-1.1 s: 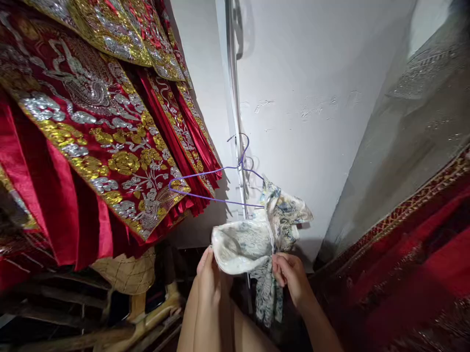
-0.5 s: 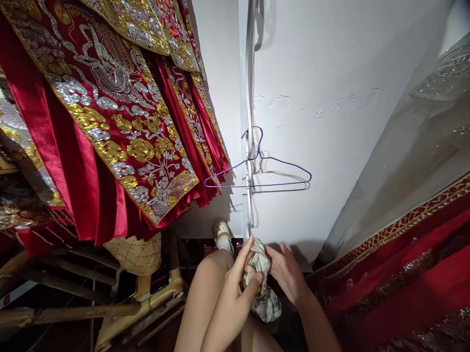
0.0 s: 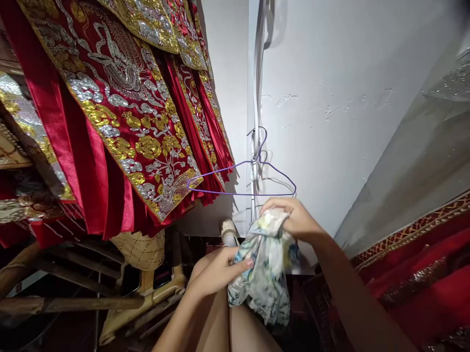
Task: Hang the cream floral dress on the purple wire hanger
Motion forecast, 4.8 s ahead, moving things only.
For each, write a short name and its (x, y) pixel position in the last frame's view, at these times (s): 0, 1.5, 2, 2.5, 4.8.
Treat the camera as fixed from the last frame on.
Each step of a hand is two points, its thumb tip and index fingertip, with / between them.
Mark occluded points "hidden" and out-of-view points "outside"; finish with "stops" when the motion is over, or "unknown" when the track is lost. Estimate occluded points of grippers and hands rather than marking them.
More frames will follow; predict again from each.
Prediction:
cream floral dress: (264, 266) (277, 243) (271, 236) (276, 233) (227, 267)
purple wire hanger: (251, 178) (258, 170) (261, 168) (264, 169) hidden
left hand: (251, 259)/(248, 267) (219, 170)/(215, 175) (221, 171)/(222, 176) (224, 178)/(225, 184) unknown

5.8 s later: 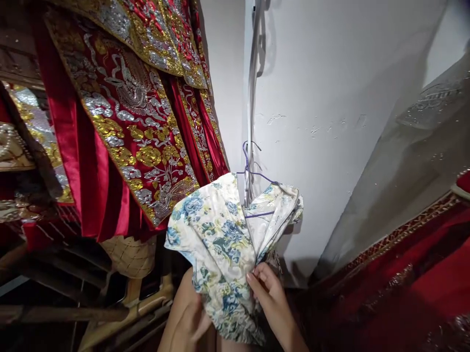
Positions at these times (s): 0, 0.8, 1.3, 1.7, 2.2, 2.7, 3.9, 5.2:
cream floral dress: (231, 249) (241, 236) (248, 233) (244, 237) (244, 231) (243, 245) (245, 267) (238, 251)
left hand: (221, 274)/(224, 262) (234, 275)/(230, 264) (242, 275)/(245, 283) (249, 266)/(257, 266) (217, 180)/(221, 184) unknown
right hand: (249, 271)/(253, 282) (237, 268)/(235, 289) (236, 235)/(234, 250) (240, 184)/(235, 195) (246, 209)/(248, 218) (251, 259)/(252, 275) (254, 237)/(253, 242) (263, 214)/(267, 221)

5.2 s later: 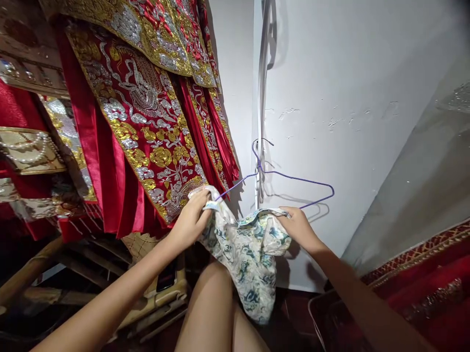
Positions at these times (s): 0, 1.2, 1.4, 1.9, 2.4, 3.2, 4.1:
cream floral dress: (248, 252) (273, 246) (273, 246) (216, 290) (244, 242) (248, 236) (247, 238)
purple wire hanger: (264, 190) (258, 181) (258, 178) (191, 210) (270, 186) (260, 190) (260, 190)
left hand: (213, 207)/(216, 205) (224, 190)/(226, 187) (225, 178)/(226, 187) (203, 177)/(215, 203) (209, 211)/(227, 222) (231, 272)/(230, 259) (250, 284)/(242, 264)
right hand: (274, 215)/(278, 222) (335, 196)/(318, 196) (350, 187)/(335, 185) (252, 260)/(242, 213) (292, 219)/(297, 192) (255, 274)/(255, 287) (260, 265)/(258, 282)

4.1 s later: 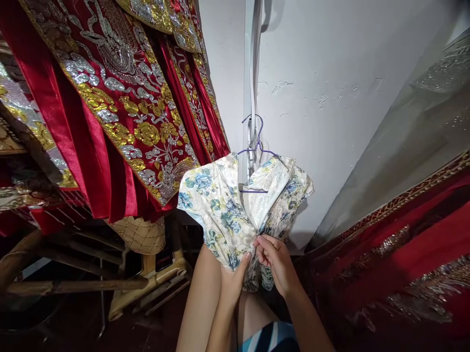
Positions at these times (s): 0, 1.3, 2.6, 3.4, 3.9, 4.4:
cream floral dress: (242, 213) (250, 214) (250, 213) (263, 208) (263, 202) (260, 203)
left hand: (247, 251)/(238, 237) (258, 244)/(261, 251) (257, 252)/(258, 264) (251, 196)/(253, 188) (251, 160)/(250, 165) (192, 182)/(192, 193)
right hand: (256, 234)/(254, 248) (261, 238)/(258, 250) (263, 179)/(257, 188) (269, 169)/(262, 180) (263, 178)/(259, 186) (270, 210)/(267, 220)

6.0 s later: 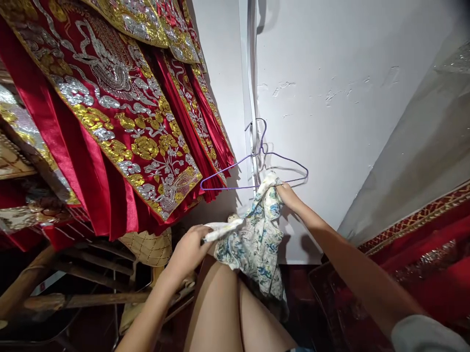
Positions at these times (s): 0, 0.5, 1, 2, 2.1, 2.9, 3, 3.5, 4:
cream floral dress: (257, 240) (253, 222) (248, 232) (255, 234) (255, 234) (258, 238) (259, 238) (257, 234) (265, 241)
purple wire hanger: (257, 170) (257, 170) (270, 174) (271, 176) (270, 176) (272, 175) stops
left hand: (216, 241)/(214, 237) (208, 194)/(213, 193) (205, 205)/(200, 205) (221, 166)/(208, 181) (223, 166)/(211, 180) (208, 203)/(196, 208) (210, 187)/(199, 195) (222, 182)/(216, 188) (231, 176)/(229, 181)
right hand: (274, 182)/(274, 189) (289, 189)/(301, 199) (287, 190)/(297, 199) (284, 199)/(299, 206) (283, 199)/(298, 206) (290, 196)/(306, 201) (288, 197)/(304, 203) (290, 197)/(304, 204) (288, 197)/(301, 206)

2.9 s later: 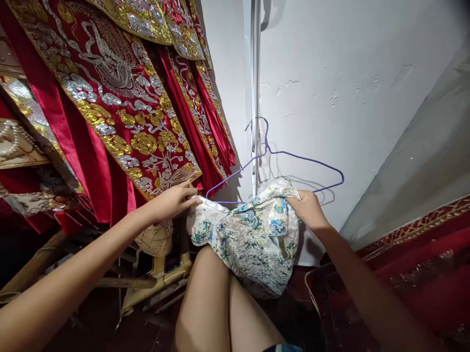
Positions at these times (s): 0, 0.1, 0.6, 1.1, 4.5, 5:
cream floral dress: (251, 237) (252, 237) (251, 233) (258, 239) (255, 217) (254, 215)
purple wire hanger: (270, 175) (269, 176) (273, 176) (273, 177) (256, 162) (258, 161)
left hand: (204, 200)/(193, 204) (206, 184)/(196, 192) (219, 180)/(213, 186) (228, 174)/(226, 179) (209, 183)/(214, 182) (208, 184)/(215, 181)

